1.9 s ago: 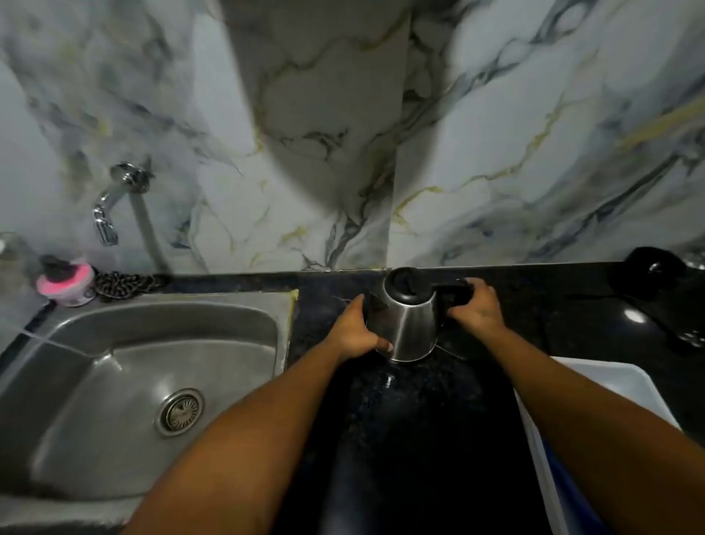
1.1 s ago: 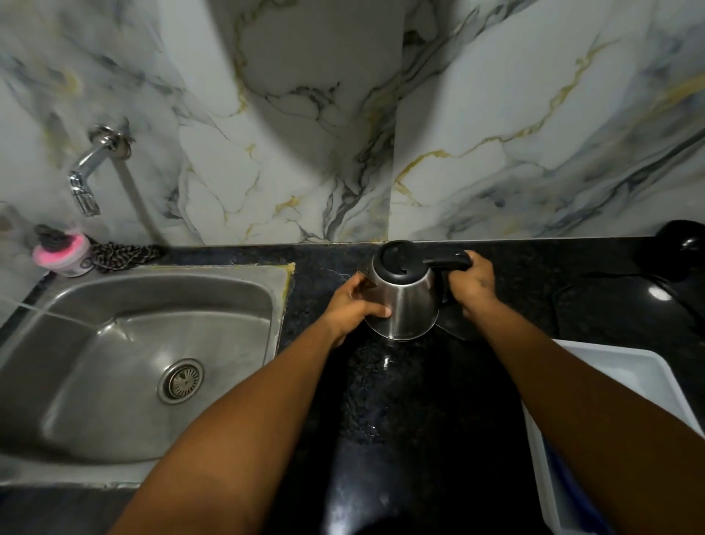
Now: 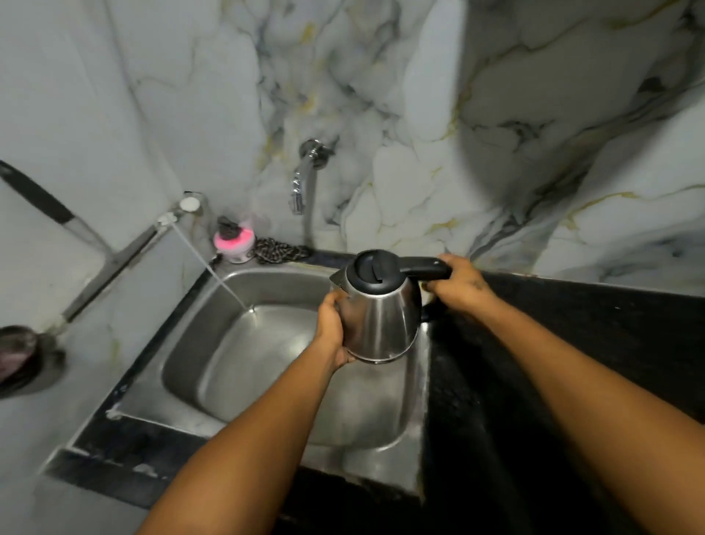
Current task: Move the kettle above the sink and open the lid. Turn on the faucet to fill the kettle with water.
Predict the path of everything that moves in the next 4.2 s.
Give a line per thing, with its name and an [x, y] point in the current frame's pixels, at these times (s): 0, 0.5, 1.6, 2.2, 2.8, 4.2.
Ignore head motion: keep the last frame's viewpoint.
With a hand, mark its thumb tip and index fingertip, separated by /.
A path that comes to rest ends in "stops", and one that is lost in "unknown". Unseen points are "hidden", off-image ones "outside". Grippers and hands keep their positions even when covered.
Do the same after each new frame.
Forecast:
stainless steel electric kettle: [378, 307] [295, 288] [309, 287] [303, 269] [306, 277] [311, 283]
left hand: [345, 293]/[371, 304] [273, 278]/[294, 282] [283, 269]/[302, 282] [282, 263]/[289, 266] [309, 200]/[298, 209] [286, 274]/[314, 285]
right hand: [427, 289]/[424, 275] [278, 239]/[313, 263] [303, 250]/[326, 271] [331, 223]/[327, 250] [328, 244]/[325, 258] [315, 223]/[324, 261]

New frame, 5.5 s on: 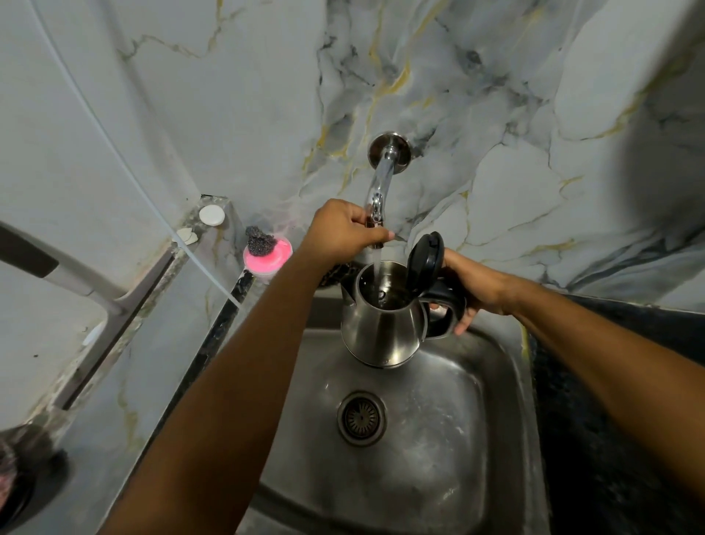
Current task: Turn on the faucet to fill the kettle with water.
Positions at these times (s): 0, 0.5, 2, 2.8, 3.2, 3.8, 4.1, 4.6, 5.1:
stainless steel electric kettle: [383, 317] [384, 311] [385, 316] [386, 316] [387, 308] [389, 301] [387, 310] [385, 325] [396, 334]
left hand: [393, 238]/[381, 239] [330, 266]/[340, 282] [352, 300]/[363, 319] [352, 302]/[366, 321] [358, 298]/[374, 310] [358, 287]/[373, 303] [354, 297]/[371, 312] [351, 312]/[364, 328] [361, 317]/[378, 333]
right hand: [427, 246]/[411, 289] [424, 244]/[413, 288] [415, 244]/[408, 287] [417, 245]/[408, 286] [418, 240]/[413, 283] [421, 228]/[415, 274] [418, 242]/[413, 284] [416, 261]/[412, 299] [432, 273]/[426, 306]

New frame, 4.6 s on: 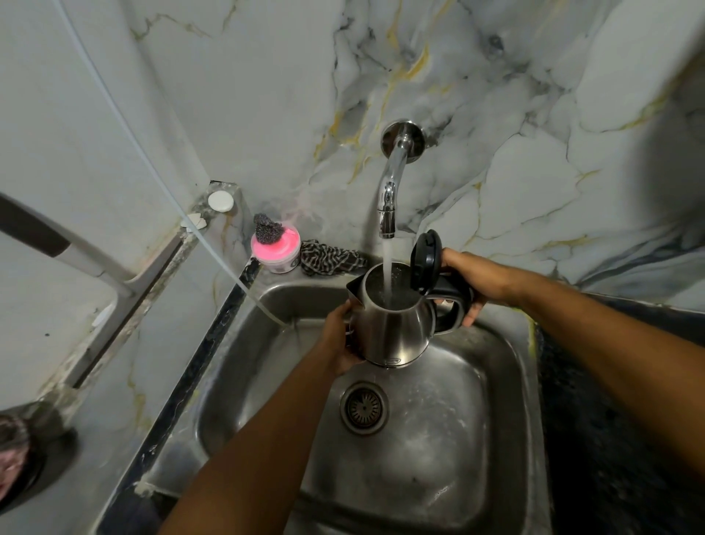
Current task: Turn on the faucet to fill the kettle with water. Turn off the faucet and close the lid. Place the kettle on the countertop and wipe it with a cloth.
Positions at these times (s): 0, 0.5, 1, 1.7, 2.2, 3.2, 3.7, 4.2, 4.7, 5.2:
stainless steel electric kettle: [392, 315] [404, 324] [411, 327] [424, 360] [423, 352] [414, 353] [460, 369] [627, 447] outside outside
left hand: [358, 302]/[370, 319] [368, 307]/[385, 324] [373, 310]/[391, 321] [379, 236]/[387, 223] [409, 227]/[377, 224] [380, 336]/[402, 359] [408, 340]/[430, 364] [547, 405]/[560, 431] [652, 498]/outside [663, 508]/[652, 520]
right hand: [428, 252]/[421, 291] [444, 264]/[435, 298] [424, 297]/[445, 312] [430, 328]/[459, 347] [432, 324]/[457, 341] [415, 319]/[457, 337] [471, 348]/[497, 360] [699, 471]/[680, 429] outside outside

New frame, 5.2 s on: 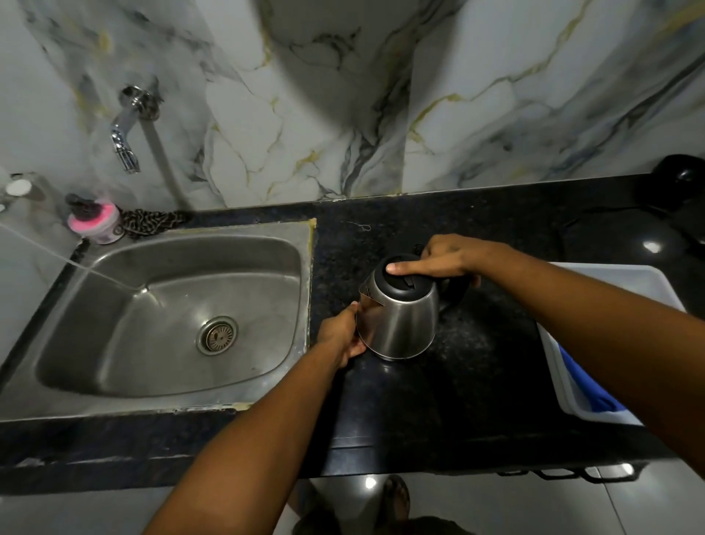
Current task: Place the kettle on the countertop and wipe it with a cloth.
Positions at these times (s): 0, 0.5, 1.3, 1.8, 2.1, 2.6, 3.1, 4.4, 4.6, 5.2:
stainless steel electric kettle: [399, 309] [398, 311] [403, 312] [403, 312] [399, 311] [397, 313] [397, 316] [420, 319] [428, 318] [428, 315]
blue cloth: [590, 386] [590, 386] [593, 350] [560, 319] [433, 347] [422, 351] [422, 346] [446, 350] [448, 352] [442, 352]
left hand: [358, 304]/[363, 317] [352, 319]/[354, 324] [460, 260]/[440, 233] [458, 264]/[442, 234] [458, 265]/[443, 233] [462, 270]/[441, 236] [460, 264]/[429, 235] [426, 240]/[363, 244] [469, 265]/[451, 214] [465, 276]/[463, 233]
right hand: [385, 271]/[426, 289] [386, 262]/[419, 272] [574, 338]/[613, 345] [559, 306]/[569, 299] [445, 302]/[436, 310] [447, 316]/[441, 319] [456, 308]/[445, 312] [471, 315]/[464, 308] [474, 325]/[463, 318] [479, 330]/[471, 320]

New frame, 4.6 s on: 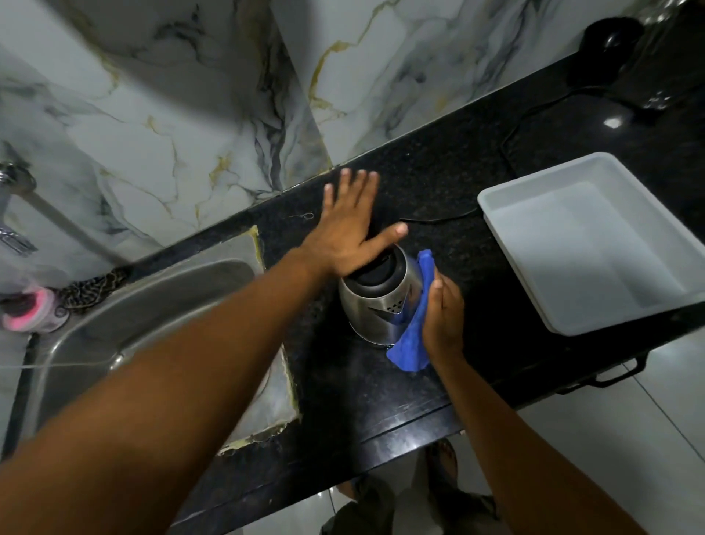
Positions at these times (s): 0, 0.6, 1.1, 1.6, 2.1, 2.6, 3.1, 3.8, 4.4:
stainless steel electric kettle: [381, 295] [382, 290] [387, 282] [384, 279] [387, 272] stops
blue cloth: [415, 320] [409, 324] [417, 277] [406, 300] [400, 300] [397, 304] [394, 297] [413, 295] [395, 323]
left hand: [402, 225]/[371, 175] [403, 237]/[392, 191] [381, 217]/[329, 211] [398, 230]/[367, 196] [373, 218]/[324, 217] [360, 219]/[308, 235] [358, 219]/[308, 238] stops
right hand: [436, 281]/[427, 276] [440, 286]/[434, 275] [445, 252]/[429, 259] [437, 267]/[435, 250] [433, 270]/[425, 259] [424, 283]/[429, 271] [419, 267]/[421, 251] [420, 247]/[407, 251] [417, 300]/[414, 296]

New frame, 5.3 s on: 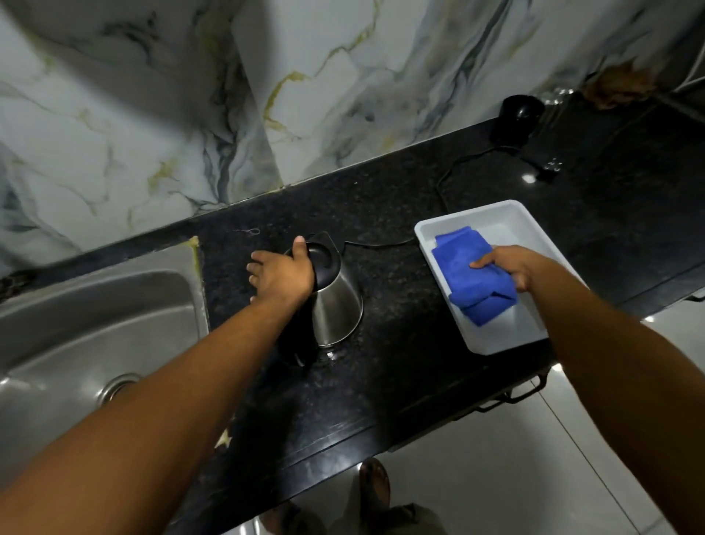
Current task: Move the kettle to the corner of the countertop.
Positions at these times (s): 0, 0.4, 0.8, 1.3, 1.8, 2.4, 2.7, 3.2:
stainless steel electric kettle: [331, 290] [322, 289] [316, 286] [311, 245] [307, 179] [303, 194] [299, 197] [301, 201]
blue cloth: [473, 275] [481, 286] stops
left hand: [298, 238]/[249, 255] [270, 243]/[231, 252] [273, 305]/[254, 300] [258, 233]/[246, 223] [260, 161]/[255, 156] [256, 174]/[250, 169] [249, 182]/[245, 177] [249, 183]/[260, 217]
right hand: [472, 271]/[471, 267] [417, 230]/[424, 224] [337, 233]/[324, 261] [345, 206]/[329, 232] [342, 150]/[327, 173] [340, 176]/[325, 188] [337, 179]/[323, 189] [340, 187]/[325, 194]

